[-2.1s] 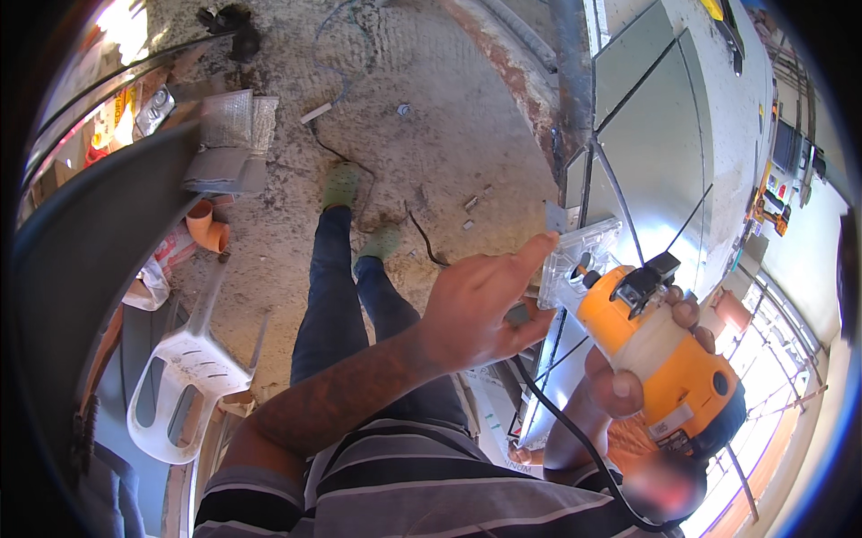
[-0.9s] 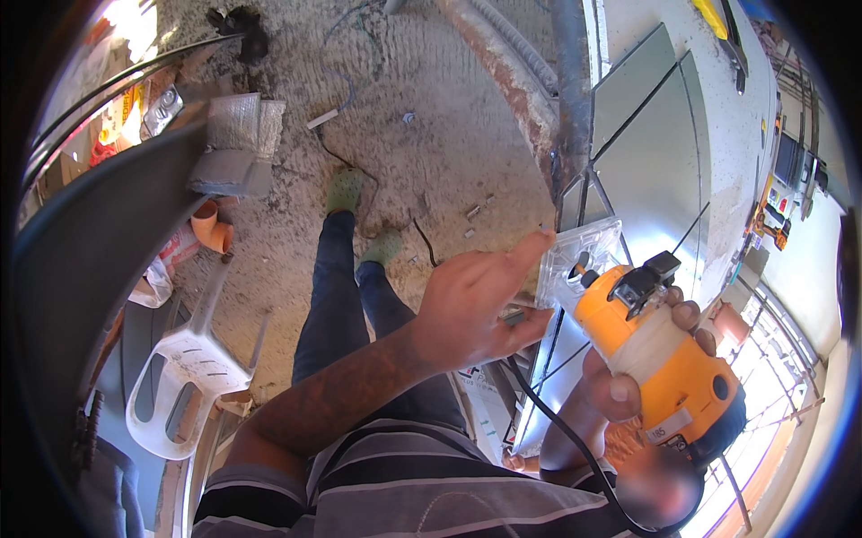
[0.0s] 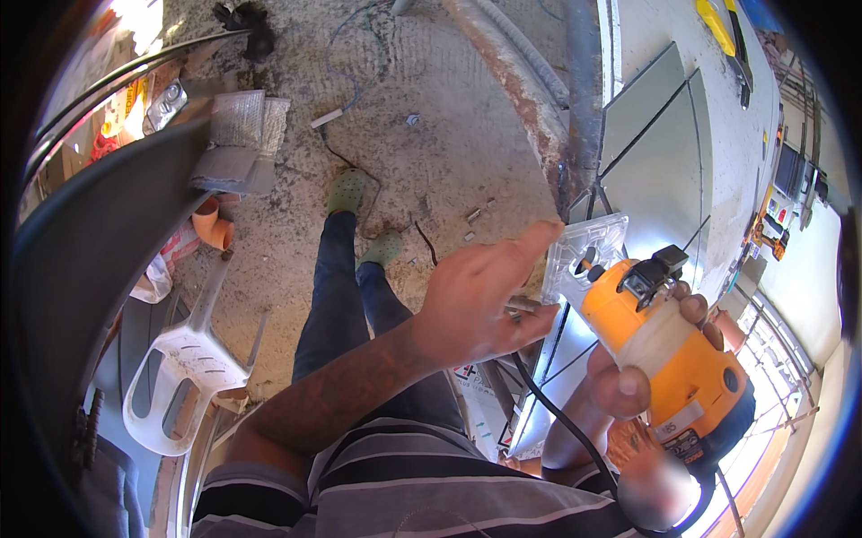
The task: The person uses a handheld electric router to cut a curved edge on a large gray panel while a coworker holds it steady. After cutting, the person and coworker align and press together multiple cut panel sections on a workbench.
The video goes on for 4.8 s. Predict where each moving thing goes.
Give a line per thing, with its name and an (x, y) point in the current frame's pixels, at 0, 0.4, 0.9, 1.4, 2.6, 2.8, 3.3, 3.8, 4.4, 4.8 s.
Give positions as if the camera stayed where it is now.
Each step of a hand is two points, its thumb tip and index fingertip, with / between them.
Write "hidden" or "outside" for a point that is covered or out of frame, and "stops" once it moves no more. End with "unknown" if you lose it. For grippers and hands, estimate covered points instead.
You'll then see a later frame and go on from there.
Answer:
orange electric trim router: (663, 350) (667, 345) (676, 331) (685, 313) (705, 279) (717, 260) (539, 489) (366, 487) (363, 512) (323, 519)
left hand: (545, 308)/(555, 220) (550, 305)/(557, 215) (548, 296)/(559, 198) (554, 283)/(563, 179) (561, 255)/(564, 137) (562, 226)/(560, 106) outside (352, 536)/(344, 534) outside/(345, 536) outside
right hand: (617, 375)/(704, 323) (617, 372)/(710, 308) (633, 355)/(726, 300) (648, 345)/(736, 284) (682, 301)/(754, 246) (709, 283)/(749, 202) (372, 414)/(429, 320) (334, 466)/(349, 449) (344, 491)/(356, 496) (307, 491)/(308, 499)

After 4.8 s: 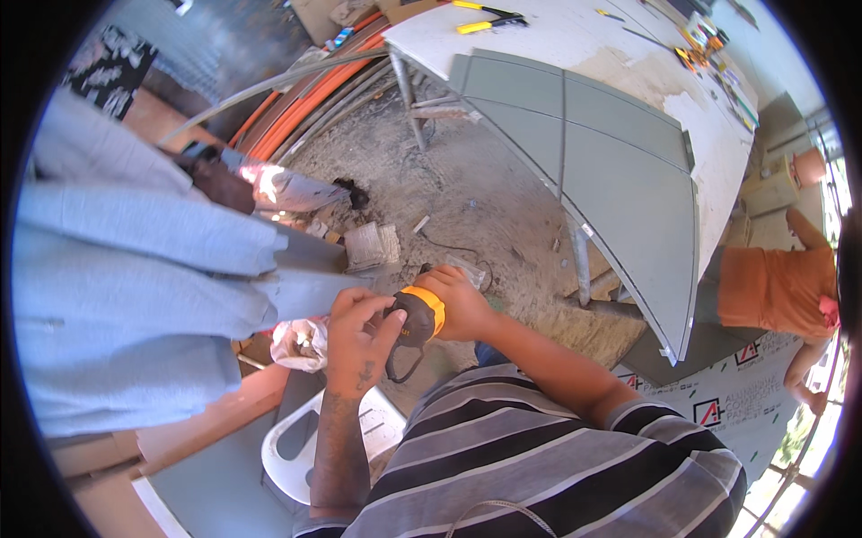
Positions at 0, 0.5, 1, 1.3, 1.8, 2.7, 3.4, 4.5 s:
orange electric trim router: (423, 309) (374, 384) (360, 412) (353, 413) (364, 427) hidden hidden hidden
left hand: (400, 317)/(392, 303) (352, 401)/(348, 389) (360, 423)/(376, 414) (368, 419)/(367, 416) (374, 427)/(368, 439) (399, 314)/(394, 305) (554, 223)/(603, 198) (552, 218)/(592, 207)
right hand: (421, 326)/(413, 289) (386, 393)/(365, 370) (365, 415)/(344, 414) (408, 416)/(385, 406) (494, 378)/(483, 361) (511, 310)/(510, 288) (599, 264)/(612, 228) (605, 271)/(606, 235)

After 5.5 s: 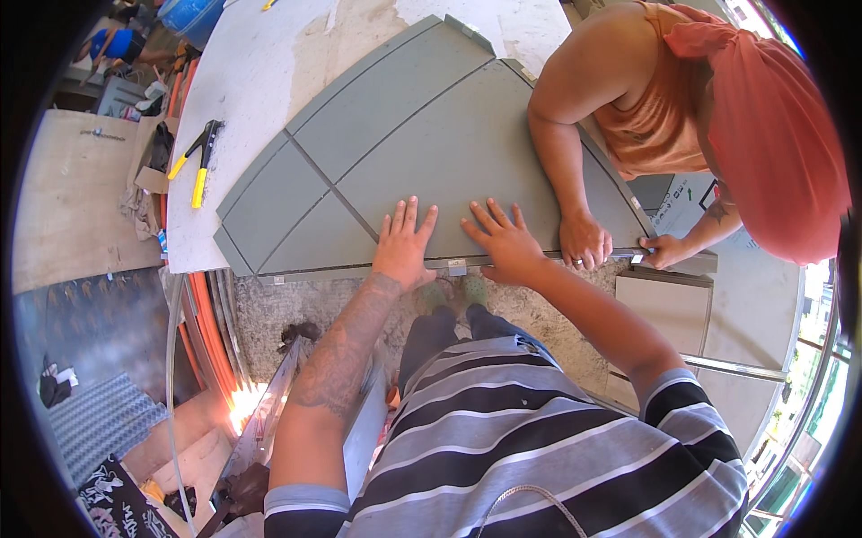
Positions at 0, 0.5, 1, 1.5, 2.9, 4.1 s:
large gray grooved panel: (418, 168) (412, 161) (424, 151) (418, 150) (405, 177) (396, 161)
left hand: (429, 269)/(433, 209) (438, 272)/(456, 195) (427, 273)/(459, 199) (427, 277)/(459, 203) (375, 228)/(336, 185) (374, 226)/(336, 184)
right hand: (489, 266)/(466, 221) (490, 267)/(466, 209) (492, 264)/(465, 210) (490, 269)/(466, 215) (411, 305)/(410, 267) (411, 302)/(426, 261)

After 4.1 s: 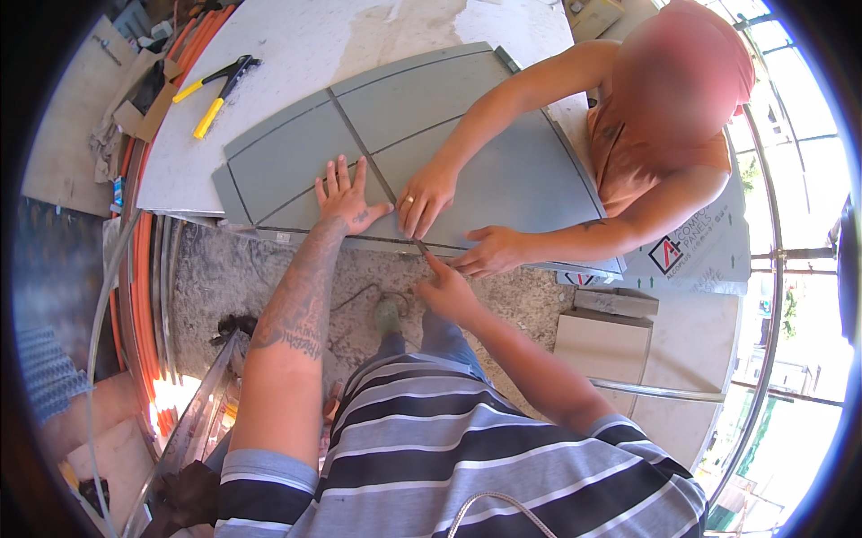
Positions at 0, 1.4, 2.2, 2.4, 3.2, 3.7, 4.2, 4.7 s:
large gray grooved panel: (424, 155) (401, 151) (393, 153) (392, 152) (396, 159) stops
left hand: (387, 210)/(358, 159) (322, 250)/(347, 188) (322, 236)/(345, 192) (327, 245)/(344, 190) (269, 248)/(297, 188) unknown
right hand: (417, 288)/(433, 252) (361, 240)/(352, 204) (357, 243)/(351, 208) (355, 235)/(351, 203) (341, 252)/(325, 199) (342, 254)/(323, 204) (341, 249)/(323, 206) (335, 251)/(320, 205)

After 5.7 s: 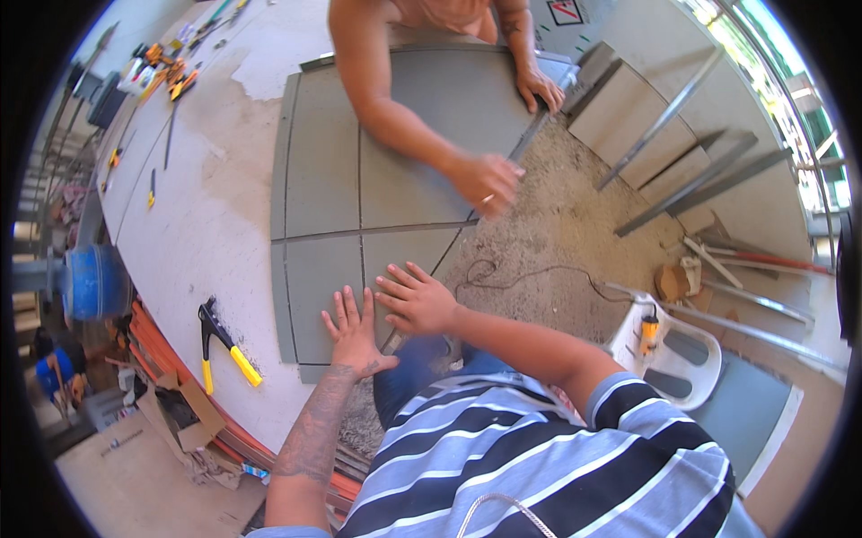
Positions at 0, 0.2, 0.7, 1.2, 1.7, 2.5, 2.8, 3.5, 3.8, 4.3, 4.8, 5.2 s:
large gray grooved panel: (397, 182) (394, 178) (405, 183) (402, 183) (396, 188) (391, 191) (388, 195) (404, 177) (405, 175) (405, 177) (403, 169) (399, 154)
left hand: (393, 365)/(365, 291) (385, 365)/(360, 290) (389, 371)/(362, 292) (381, 374)/(357, 297) (385, 377)/(361, 305) (383, 384)/(362, 313) (385, 386)/(365, 315) (417, 337)/(375, 261) (427, 299)/(399, 222) (421, 305)/(401, 234) (439, 286)/(395, 215) (482, 217)/(446, 152)
right hand: (390, 321)/(379, 297) (390, 321)/(386, 299) (390, 323)/(390, 301) (382, 327)/(387, 305) (381, 326)/(382, 300) (378, 319)/(383, 301) (378, 319)/(382, 303) (414, 281)/(416, 258) (418, 270)/(422, 249) (413, 272)/(419, 256) (448, 231)/(452, 223) (498, 134)/(496, 126)

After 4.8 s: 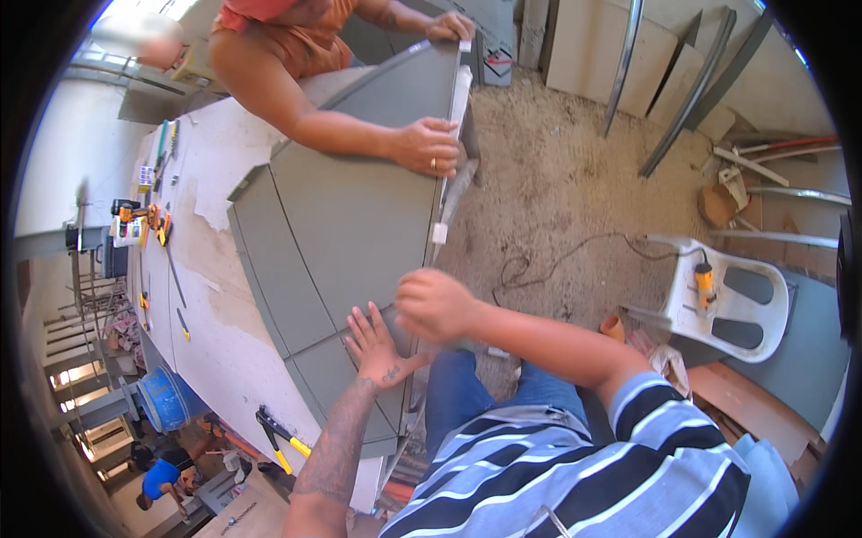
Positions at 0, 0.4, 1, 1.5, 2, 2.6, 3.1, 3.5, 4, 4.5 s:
large gray grooved panel: (353, 256) (344, 241) (344, 235) (348, 225) (343, 223) (346, 227) (337, 233) (337, 226) (338, 206) (337, 199)
left hand: (432, 353)/(368, 299) (452, 267)/(388, 215) (444, 277)/(386, 222) (440, 287)/(391, 238) (437, 285)/(392, 234) (435, 285)/(384, 232) (441, 269)/(386, 211) stops
right hand: (408, 313)/(410, 302) (417, 182)/(411, 174) (428, 166)/(412, 154) (418, 166)/(400, 155) (414, 167)/(394, 155) (412, 164)/(394, 156) (417, 163)/(396, 152) (415, 170)/(394, 155) stops

